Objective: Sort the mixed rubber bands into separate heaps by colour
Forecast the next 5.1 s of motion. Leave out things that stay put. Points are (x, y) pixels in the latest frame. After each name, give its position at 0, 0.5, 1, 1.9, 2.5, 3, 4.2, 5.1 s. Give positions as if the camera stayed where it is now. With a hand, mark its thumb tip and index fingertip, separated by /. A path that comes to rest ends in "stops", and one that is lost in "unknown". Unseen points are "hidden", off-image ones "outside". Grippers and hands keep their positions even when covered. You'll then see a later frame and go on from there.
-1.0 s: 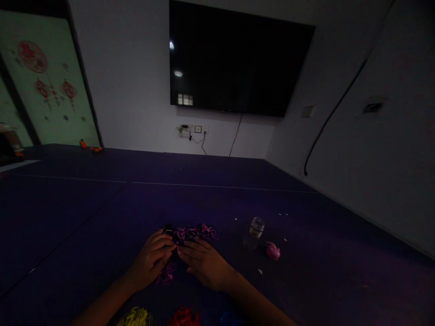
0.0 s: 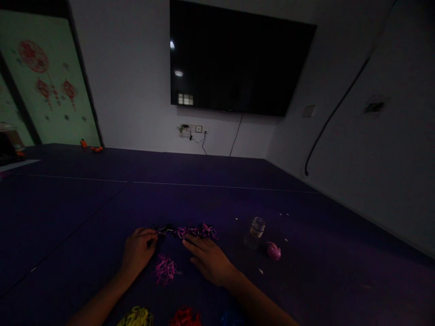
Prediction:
pink rubber band: hidden (165, 233) (164, 235) (162, 231) (163, 258) hidden hidden hidden
left hand: (157, 238)/(160, 238) (162, 241)/(166, 238) (162, 241)/(170, 238) (161, 236)/(167, 235) (164, 248)/(164, 262) (165, 240)/(170, 238) (156, 230)/(162, 236) (160, 232)/(164, 230)

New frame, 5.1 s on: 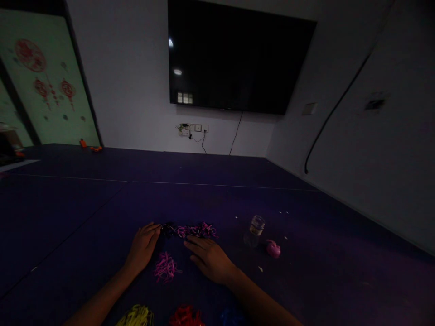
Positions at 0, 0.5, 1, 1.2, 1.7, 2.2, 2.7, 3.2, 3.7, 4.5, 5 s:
pink rubber band: hidden hidden (162, 232) (162, 232) (163, 230) (164, 229) (165, 229) (166, 230) (166, 251) hidden hidden
left hand: (160, 231)/(165, 229) (159, 232)/(161, 230) (159, 233)/(162, 233) (160, 235)/(164, 238) (162, 237)/(167, 235) (160, 236)/(168, 233) (164, 239)/(170, 232) (163, 236)/(168, 232) (163, 242)/(165, 248) (169, 241)/(174, 228) (168, 241)/(173, 233)

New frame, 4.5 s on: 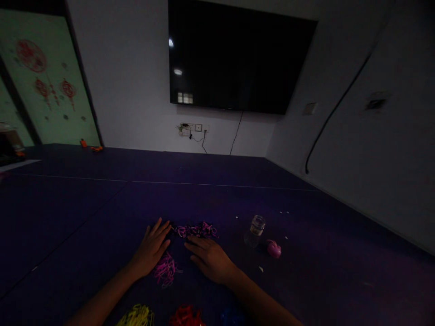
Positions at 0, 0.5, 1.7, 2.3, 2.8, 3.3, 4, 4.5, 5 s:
left hand: (169, 241)/(174, 228) (168, 241)/(173, 233) (159, 233)/(161, 234) (169, 246)/(169, 250) (170, 246)/(171, 258) (165, 236)/(169, 226) (166, 237)/(170, 227) (160, 230)/(165, 228) (158, 229)/(162, 228)
right hand: (192, 260)/(184, 246) (192, 260)/(184, 247) (192, 260)/(184, 247) (192, 260)/(184, 248) (191, 263)/(183, 253) (185, 284)/(175, 273) (188, 272)/(180, 259) (189, 269)/(181, 257) (189, 268)/(182, 257)

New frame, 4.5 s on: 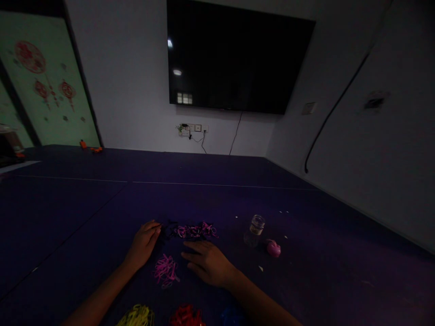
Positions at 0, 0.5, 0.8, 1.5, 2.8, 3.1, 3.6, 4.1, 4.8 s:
left hand: (160, 230)/(165, 228) (158, 229)/(162, 228) (160, 232)/(164, 228) (160, 233)/(162, 233) (173, 249)/(180, 246) (175, 250)/(183, 240) (173, 245)/(181, 236) (166, 234)/(169, 234) (171, 250)/(175, 242)
right hand: (189, 269)/(181, 257) (189, 268)/(182, 257) (189, 268)/(182, 256) (189, 267)/(182, 257) (192, 256)/(185, 247) (189, 248)/(184, 246) (186, 237)/(185, 245) (188, 229)/(183, 237) (188, 225)/(186, 236)

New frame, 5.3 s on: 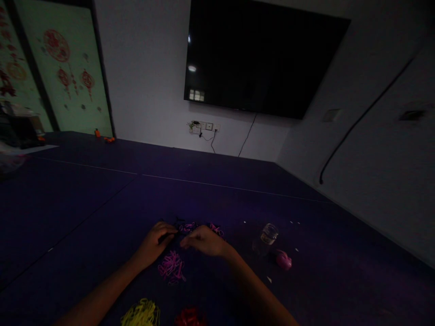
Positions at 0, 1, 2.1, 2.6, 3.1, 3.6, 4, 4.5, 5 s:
left hand: (175, 236)/(180, 234) (175, 233)/(179, 239) (178, 240)/(180, 240) (178, 243)/(181, 240) (178, 241)/(181, 239) (178, 236)/(180, 238) (176, 232)/(179, 236) (170, 227)/(175, 233) (169, 226)/(177, 228)
right hand: (183, 240)/(180, 250) (186, 243)/(183, 250) (189, 231)/(183, 235) (193, 229)/(186, 227) (195, 230)/(189, 232) (192, 228)/(189, 231) (193, 228)/(191, 232) (184, 260)/(180, 274) (216, 252)/(215, 248)

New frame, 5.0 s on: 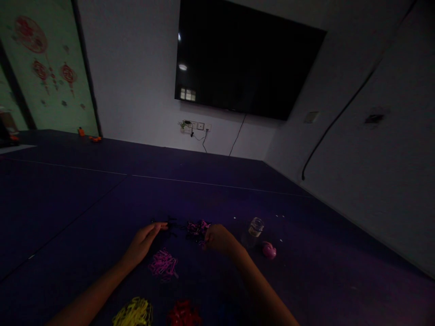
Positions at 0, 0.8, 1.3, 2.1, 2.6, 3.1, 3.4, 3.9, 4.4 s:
pink rubber band: (205, 244) (185, 255) (183, 259) hidden hidden hidden hidden hidden hidden
pink rubber band: hidden hidden hidden hidden (213, 231) (211, 228) (211, 226) (214, 225) (206, 222)
right hand: (207, 248)/(206, 244) (191, 251)/(185, 255) unknown

